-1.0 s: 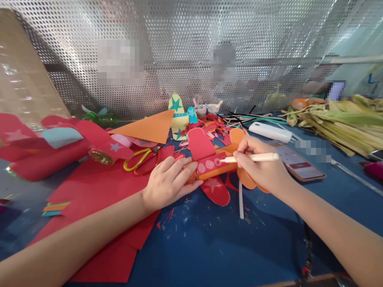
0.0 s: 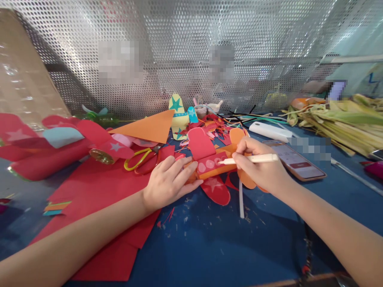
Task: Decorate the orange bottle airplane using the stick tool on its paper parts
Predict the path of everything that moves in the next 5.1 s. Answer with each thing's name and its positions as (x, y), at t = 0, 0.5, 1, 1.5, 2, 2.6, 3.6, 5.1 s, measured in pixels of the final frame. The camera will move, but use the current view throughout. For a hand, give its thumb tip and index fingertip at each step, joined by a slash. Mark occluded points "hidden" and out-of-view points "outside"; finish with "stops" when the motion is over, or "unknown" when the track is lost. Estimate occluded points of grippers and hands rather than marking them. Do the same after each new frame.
white marker-like stick tool: (250, 159) (248, 160) (248, 159) (248, 160) (247, 159) (248, 158) (248, 158) (256, 154)
right hand: (233, 155)/(242, 161) (232, 156)/(241, 162) (232, 156)/(241, 161) (232, 155)/(241, 161) (231, 154)/(240, 161) (232, 153)/(241, 161) (232, 154)/(240, 161) (235, 151)/(245, 154)

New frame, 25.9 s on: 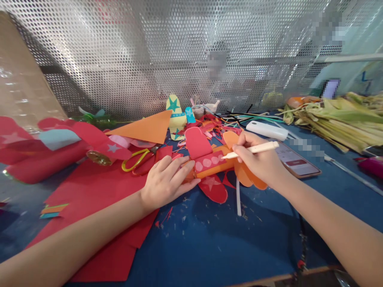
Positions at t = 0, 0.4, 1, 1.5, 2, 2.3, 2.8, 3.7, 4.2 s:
orange bottle airplane with red wings: (215, 162) (209, 158) (204, 156) (204, 156) (206, 154) (197, 154) (195, 156) (199, 154) (195, 160)
white marker-like stick tool: (251, 151) (259, 151) (268, 149) (285, 134) (254, 141) (246, 143) (234, 154) (242, 148) (234, 157)
left hand: (197, 179)/(193, 164) (192, 168)/(186, 156) (167, 139)/(172, 145) (172, 157)/(180, 151) (170, 174)/(175, 164) (180, 190)/(180, 180) (175, 144)/(200, 142) (191, 169)/(197, 145) (185, 167)/(193, 153)
right hand: (233, 147)/(243, 154) (242, 135)/(241, 151) (254, 141)/(242, 140) (259, 130)/(271, 122) (237, 144)/(244, 136) (232, 145)/(236, 142) (220, 159)/(223, 152) (226, 147)/(232, 144) (223, 162)/(225, 156)

